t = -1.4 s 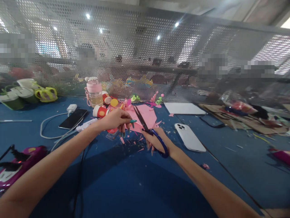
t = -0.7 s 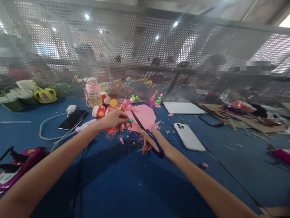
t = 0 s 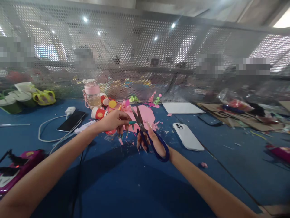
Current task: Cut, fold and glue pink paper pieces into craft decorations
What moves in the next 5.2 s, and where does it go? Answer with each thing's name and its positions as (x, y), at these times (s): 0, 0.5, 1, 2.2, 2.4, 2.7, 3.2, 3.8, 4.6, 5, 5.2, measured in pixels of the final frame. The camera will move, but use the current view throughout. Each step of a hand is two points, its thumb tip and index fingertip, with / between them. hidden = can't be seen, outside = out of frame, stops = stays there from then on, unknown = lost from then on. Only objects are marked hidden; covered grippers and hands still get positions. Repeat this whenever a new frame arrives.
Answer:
blue-handled scissors: (145, 132) (144, 131) (150, 129) (168, 132) stops
octagonal pink paper sheet: (143, 116) (143, 116) (143, 116) (143, 116) (143, 116) (143, 116) (143, 116) (142, 115) (141, 104) (134, 111) (125, 115)
thin pink paper strip: (137, 125) (137, 126) (135, 125) (139, 126) (137, 128) (135, 133) (136, 135) (146, 121) (156, 110) (143, 124) (135, 134)
left hand: (130, 124)/(129, 126) (130, 123)/(127, 128) (128, 123)/(126, 125) (136, 123)/(132, 122) (135, 122)/(130, 122) (129, 123)/(125, 123) (125, 128)/(128, 126) (118, 123)/(121, 121) (114, 121)/(119, 118) (117, 111)/(121, 109) (116, 102)/(120, 101)
right hand: (148, 126)/(140, 141) (136, 129)/(141, 142) (141, 125)/(148, 138) (139, 129)/(136, 135) (137, 134)/(137, 135) (138, 136)/(139, 138) (139, 138)/(141, 141) (149, 124)/(148, 127) (161, 116)/(160, 116) (149, 130)/(147, 130) (141, 139)/(138, 142)

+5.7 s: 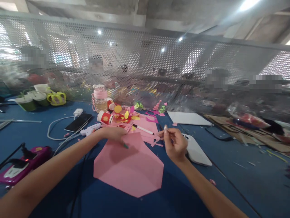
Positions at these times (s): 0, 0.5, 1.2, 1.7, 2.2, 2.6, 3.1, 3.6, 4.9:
octagonal pink paper sheet: (129, 165) (134, 162) (134, 179) (135, 187) (135, 190) stops
thin pink paper strip: (153, 134) (146, 140) (152, 135) (144, 140) (144, 138) (139, 141) (130, 138) hidden hidden
white hot glue gun: (90, 130) (90, 130) (90, 130) (90, 130) (90, 130) (90, 130) (90, 130) (82, 136) (155, 139)
left hand: (126, 145)/(124, 140) (140, 160)/(140, 141) (157, 209)/(153, 163) (155, 197)/(153, 159) (153, 195)/(154, 163) (153, 198)/(154, 164) (154, 203)/(158, 175) (152, 206)/(151, 196) (144, 177)/(152, 168)
right hand: (163, 132)/(163, 135) (149, 142)/(147, 146) (153, 135)/(153, 139) (147, 139)/(148, 143) (146, 137)/(147, 141) (143, 142)/(143, 143) (133, 141)/(133, 140) (78, 146)/(79, 143) (153, 138)/(153, 148)

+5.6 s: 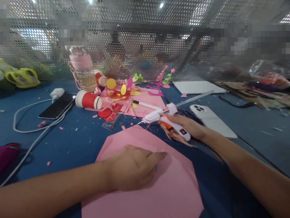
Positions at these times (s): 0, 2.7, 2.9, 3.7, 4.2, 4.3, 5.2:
octagonal pink paper sheet: (141, 177) (141, 177) (141, 177) (141, 177) (141, 177) (141, 177) (145, 172)
white hot glue gun: (164, 117) (64, 124) (71, 122) stops
left hand: (152, 167)/(164, 154) (134, 143)/(138, 137) (131, 131)/(129, 119) (172, 198)/(165, 159) (125, 127)/(122, 125) (124, 126)/(123, 126) (135, 122)/(134, 123)
right hand: (162, 115)/(166, 129) (106, 125)/(108, 135) (119, 123)/(120, 127) (147, 130)/(148, 133) (147, 129)/(147, 133) (147, 129)/(147, 133) (144, 123)/(147, 129)

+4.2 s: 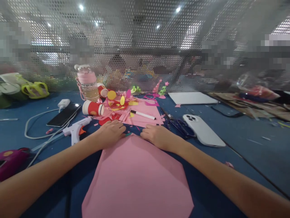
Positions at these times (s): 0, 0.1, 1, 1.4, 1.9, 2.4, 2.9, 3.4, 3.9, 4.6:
left hand: (124, 135)/(122, 133) (123, 134)/(122, 134) (131, 130)/(130, 131) (143, 164)/(144, 164) (145, 159)/(139, 141) (145, 160)/(136, 139) (145, 161)/(137, 142) (145, 157)/(135, 136) (135, 140)/(132, 120) (134, 141)/(134, 130)
right hand: (144, 137)/(145, 141) (144, 137)/(145, 141) (142, 131)/(144, 137) (141, 132)/(145, 138) (140, 132)/(142, 138) (140, 133)/(143, 139) (141, 132)/(143, 137) (141, 133)/(144, 138) (143, 130)/(143, 132) (142, 131)/(145, 134)

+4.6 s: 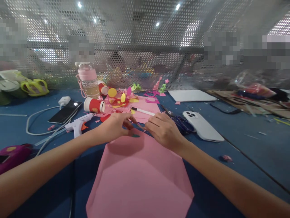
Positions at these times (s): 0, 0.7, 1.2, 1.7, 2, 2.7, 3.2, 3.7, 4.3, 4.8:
left hand: (136, 136)/(135, 126) (134, 133)/(136, 127) (133, 133)/(137, 120) (134, 132)/(137, 127) (136, 122)/(135, 125) (134, 126)/(135, 124) (132, 128)/(135, 124) (132, 128)/(136, 124) (133, 127)/(138, 124) (135, 128)/(137, 124)

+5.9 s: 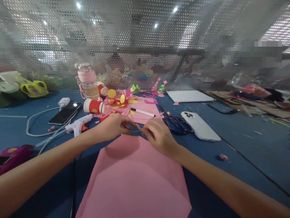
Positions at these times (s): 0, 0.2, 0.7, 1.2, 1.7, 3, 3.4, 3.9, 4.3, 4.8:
octagonal pink paper sheet: (137, 176) (137, 176) (137, 179) (137, 178) (137, 178) (133, 173) (132, 158) (137, 153) (141, 150) (141, 149)
thin pink paper strip: (138, 127) (137, 128) (136, 130) (134, 130) (134, 130) (129, 120) (129, 105) (130, 104) (127, 101) (124, 98)
left hand: (131, 133)/(137, 129) (128, 133)/(137, 131) (128, 136)/(136, 131) (127, 137)/(132, 132) (127, 139)/(132, 134) (119, 131)/(129, 128) (116, 115)/(129, 116) (122, 115)/(127, 113) (122, 115)/(127, 112) (120, 111)/(126, 108)
right hand: (142, 127)/(145, 136) (142, 128)/(145, 137) (139, 130)/(143, 136) (137, 130)/(141, 133) (137, 130)/(143, 138) (130, 118)/(136, 126) (129, 105)/(144, 115) (131, 103)/(146, 112) (134, 100)/(146, 108) (127, 102)/(130, 104)

